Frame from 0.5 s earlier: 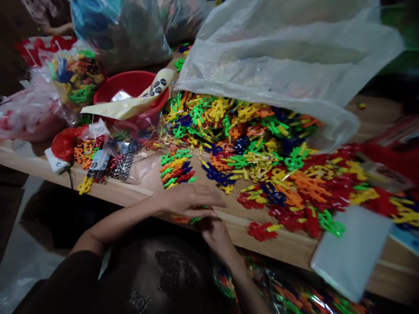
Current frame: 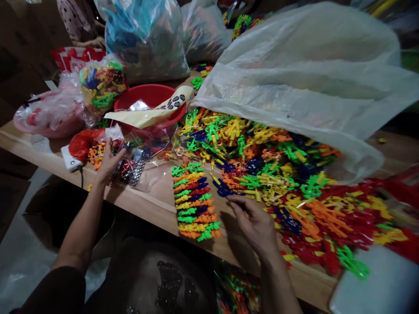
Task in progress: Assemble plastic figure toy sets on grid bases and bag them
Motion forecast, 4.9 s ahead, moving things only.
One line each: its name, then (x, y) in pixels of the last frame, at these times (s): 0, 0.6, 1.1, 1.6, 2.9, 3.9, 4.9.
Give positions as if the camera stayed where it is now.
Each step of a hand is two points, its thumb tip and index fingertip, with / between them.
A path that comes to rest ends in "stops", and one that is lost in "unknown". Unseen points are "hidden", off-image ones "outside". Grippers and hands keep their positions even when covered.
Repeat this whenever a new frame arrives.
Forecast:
yellow sheet of black stickers: (154, 112) (148, 114) (154, 122) (150, 128) (153, 122) (162, 119) (162, 119)
black oval sticker: hidden hidden (143, 140) (143, 140) (141, 152) (169, 202) (203, 240)
left hand: (126, 149)/(118, 140) (142, 135)/(136, 131) (156, 149)/(152, 140) (142, 163)/(141, 154) (144, 156)/(141, 165) (170, 200)/(163, 201) (185, 240)/(178, 226)
right hand: (231, 204)/(226, 201) (203, 167)/(197, 167) (168, 135)/(167, 122) (154, 150)/(150, 139) (143, 154)/(142, 158) (182, 218)/(165, 215) (210, 249)/(208, 250)

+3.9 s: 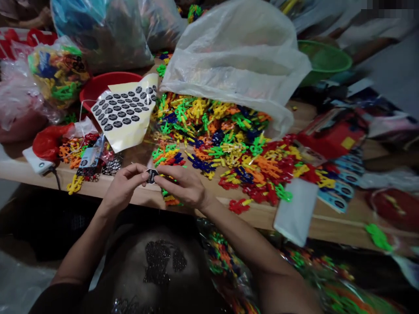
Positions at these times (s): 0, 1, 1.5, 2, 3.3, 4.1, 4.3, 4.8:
multicolored figure set on grid base: (170, 173) (170, 173) (186, 174) (186, 174) (183, 173) (176, 183) stops
yellow sheet of black stickers: (126, 111) (126, 111) (126, 111) (126, 111) (126, 111) (126, 111) (122, 115) (127, 94)
black oval sticker: (152, 176) (187, 207) hidden hidden hidden hidden hidden hidden
clear plastic bag: (134, 159) (134, 159) (134, 159) (134, 159) (134, 159) (134, 159) (124, 169) (106, 157)
left hand: (152, 172)/(147, 178) (173, 210)/(165, 202) (184, 209)/(172, 182) (189, 207)/(176, 179) (178, 206)/(156, 176) (117, 173)/(100, 165) (120, 168)/(110, 161) (109, 165)/(108, 173)
right hand: (165, 186)/(150, 187) (194, 213)/(192, 214) (194, 204)/(186, 202) (194, 202)/(185, 200) (197, 200)/(196, 187) (213, 174)/(209, 171) (146, 162)/(129, 152) (116, 111)/(104, 103)

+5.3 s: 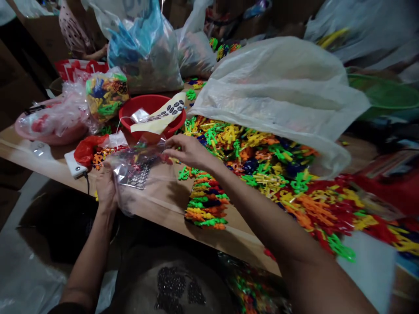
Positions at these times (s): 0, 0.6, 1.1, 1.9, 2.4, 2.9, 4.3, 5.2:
clear plastic bag: (139, 173) (160, 173) (168, 164) (197, 174) (155, 128) (191, 137) (228, 148) (220, 146)
left hand: (112, 161)/(118, 165) (166, 167)/(154, 162) (167, 171)/(172, 172) (143, 139)/(141, 140) unknown
right hand: (165, 152)/(164, 150) (167, 172)/(169, 178) (181, 162)/(180, 170) (180, 147)/(183, 142) (187, 139)/(177, 140) (226, 139)/(233, 152) (239, 145)/(227, 144) (248, 156)/(248, 164)

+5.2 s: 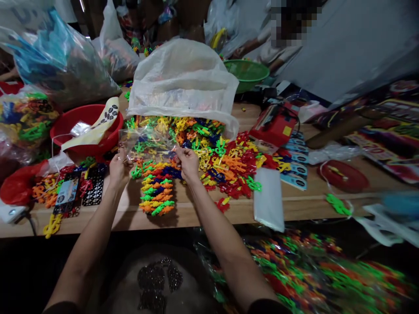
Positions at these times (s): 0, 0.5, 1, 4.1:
multicolored figure set on grid base: (158, 192) (158, 192) (158, 192) (153, 236)
clear plastic bag: (149, 145) (152, 141) (153, 144) (152, 197)
left hand: (126, 144)/(124, 155) (145, 149)/(142, 142) (140, 154)/(139, 159) (140, 223)/(140, 225)
right hand: (174, 146)/(179, 151) (169, 147)/(164, 146) (171, 160)/(173, 159) (169, 230)/(169, 230)

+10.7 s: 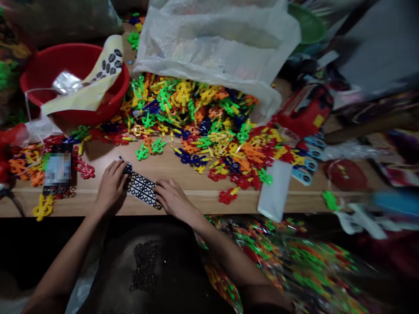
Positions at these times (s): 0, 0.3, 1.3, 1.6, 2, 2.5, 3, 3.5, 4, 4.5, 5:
black grid base: (143, 188) (155, 192) (164, 188) (157, 185) (163, 183) (168, 182) (174, 184) stops
blue plastic figure: (187, 158) (188, 152) (144, 178) (130, 188) (138, 184) (150, 183) (150, 182) (153, 181) stops
blue plastic figure: hidden hidden (201, 161) (201, 161) (202, 158) (181, 161) (150, 173) stops
yellow plastic figure: hidden hidden hidden hidden hidden (195, 162) (195, 162) (195, 162) (190, 161) (179, 153) (177, 160)
dark blue plastic figure: (124, 164) (120, 155) stops
left hand: (124, 174)/(125, 163) (132, 171)/(131, 164) (139, 193)/(137, 169) (134, 190)/(136, 168) (143, 187)/(143, 165) (153, 189)/(151, 163) (150, 186)/(150, 163) (160, 162)/(158, 156) (191, 166)/(182, 165) (182, 156)/(172, 155) (177, 163)/(171, 160)
right hand: (158, 196)/(153, 195) (176, 159)/(172, 156) (138, 190)/(135, 182) (135, 191)/(127, 185) (207, 161)/(196, 155) (174, 170)/(168, 160) (153, 182)/(143, 173) (205, 150)/(201, 148) (187, 165)/(189, 156) (183, 158)/(177, 151) (181, 160)/(179, 159)

